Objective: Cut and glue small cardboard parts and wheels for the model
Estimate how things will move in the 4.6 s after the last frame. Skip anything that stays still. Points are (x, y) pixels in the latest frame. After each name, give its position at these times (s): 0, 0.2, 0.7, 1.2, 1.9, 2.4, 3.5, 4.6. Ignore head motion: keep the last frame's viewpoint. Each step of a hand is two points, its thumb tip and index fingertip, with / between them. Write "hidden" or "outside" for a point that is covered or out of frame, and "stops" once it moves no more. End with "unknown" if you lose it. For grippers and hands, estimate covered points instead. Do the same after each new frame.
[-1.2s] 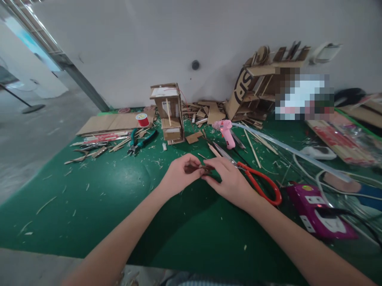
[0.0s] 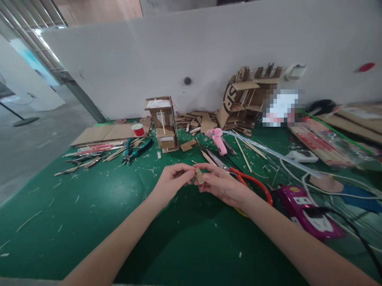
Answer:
small cardboard piece: (195, 170) (194, 168) (197, 176) (179, 168) (193, 172) (195, 172) (194, 176) (196, 171)
left hand: (197, 171)/(198, 176) (193, 167)/(194, 172) (200, 176)/(197, 181) (185, 171)/(179, 155) (190, 179)/(194, 169) (195, 176)/(196, 166) (196, 172)/(194, 172) (198, 177)/(196, 172)
right hand: (203, 176)/(195, 168) (207, 173)/(197, 167) (203, 183)/(194, 173) (198, 178)/(199, 172) (199, 178)/(205, 173) (199, 179)/(200, 174) (198, 177)/(202, 179) (203, 176)/(203, 180)

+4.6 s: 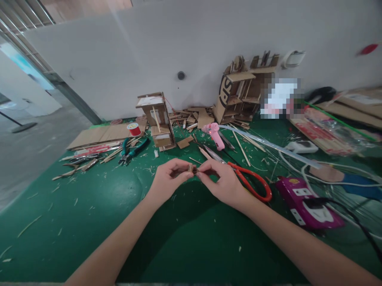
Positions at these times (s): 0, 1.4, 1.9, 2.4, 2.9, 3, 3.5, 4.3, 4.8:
small cardboard piece: (196, 171) (201, 162) (197, 166) (198, 170) (199, 171) (199, 171) (196, 166) (200, 169) (200, 169)
left hand: (194, 174)/(192, 168) (190, 170)/(190, 165) (191, 166)/(192, 165) (195, 170)/(195, 168) (197, 172)/(197, 172) (197, 172)/(197, 172) (191, 164)/(194, 161) (193, 167)/(196, 167) (195, 168)/(197, 167)
right hand: (199, 173)/(199, 177) (200, 169)/(199, 159) (197, 173)/(195, 163) (194, 175)/(194, 165) (193, 177)/(192, 167) (193, 178)/(192, 167) (200, 172)/(196, 168) (197, 178)/(193, 163) (199, 176)/(195, 165)

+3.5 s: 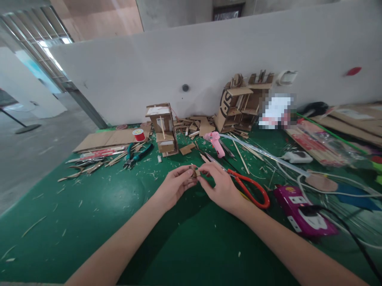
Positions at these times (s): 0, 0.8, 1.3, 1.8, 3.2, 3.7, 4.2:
small cardboard piece: (195, 173) (195, 179) (196, 179) (196, 179) (186, 177) (179, 178) (179, 178)
left hand: (194, 170)/(196, 167) (196, 173)/(198, 173) (198, 173)/(199, 173) (198, 174)/(199, 174) (189, 178)/(193, 171) (181, 166)/(180, 161) (184, 173)/(186, 162)
right hand: (201, 177)/(198, 174) (199, 183)/(195, 169) (200, 182)/(197, 171) (201, 182)/(197, 172) (201, 177)/(198, 165) (199, 180)/(196, 171) (198, 180)/(195, 173)

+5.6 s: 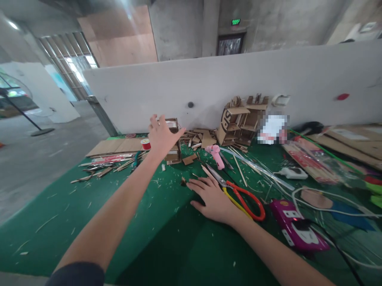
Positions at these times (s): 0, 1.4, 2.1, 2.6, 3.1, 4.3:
small cardboard piece: (186, 184) (189, 138) (185, 135) (181, 136) (180, 135) (194, 193)
tall cardboard model with white panels: (172, 143) (172, 155) (181, 155) (176, 155) (176, 154) (166, 146)
left hand: (183, 130)/(166, 115) (175, 154)/(178, 134) (184, 151)/(183, 128) (179, 149)/(179, 122) (178, 148)/(180, 126) (167, 133)/(165, 120)
right hand: (193, 202)/(186, 184) (188, 140)/(195, 137) (186, 137)/(182, 130) (187, 139)/(174, 126) (188, 136)/(176, 130) (190, 169)/(186, 164)

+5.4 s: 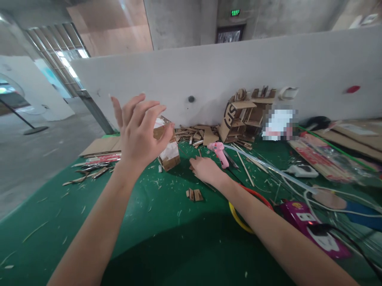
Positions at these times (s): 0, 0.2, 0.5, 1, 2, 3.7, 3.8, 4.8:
flat cardboard rectangle: (192, 167) (190, 169) (198, 163) (185, 163) (190, 173) (179, 160) (180, 161) (189, 170)
scissors with red and yellow handles: (236, 189) (236, 189) (236, 189) (236, 189) (228, 185) (221, 190) (221, 190) (218, 192)
left hand: (170, 130)/(168, 108) (172, 132)/(171, 113) (181, 137)/(176, 144) (191, 171)/(189, 171) (191, 183)/(191, 181) (182, 163)/(179, 170) (184, 164)/(179, 171) (193, 172)/(189, 182)
right hand: (194, 170)/(192, 167) (193, 173)/(188, 166) (198, 171)/(196, 159) (222, 197)/(221, 187) (222, 171)/(230, 183) unknown

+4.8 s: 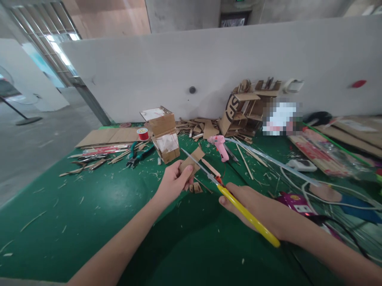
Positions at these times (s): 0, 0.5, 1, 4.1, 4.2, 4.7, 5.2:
flat cardboard rectangle: (190, 162) (187, 166) (183, 157) (202, 141) (201, 141) (200, 142) (194, 136)
scissors with red and yellow handles: (219, 184) (214, 185) (219, 179) (220, 170) stops
left hand: (194, 165)/(189, 174) (193, 163)/(187, 174) (187, 159)/(183, 169) (206, 141)/(197, 153) (205, 141)/(195, 153) (203, 142)/(191, 153) (202, 137)/(196, 138)
right hand: (220, 197)/(227, 205) (208, 195)/(225, 208) (218, 190)/(225, 202) (220, 183)/(215, 185) (219, 186)/(214, 184) (215, 184)/(214, 185) (217, 185)/(212, 183)

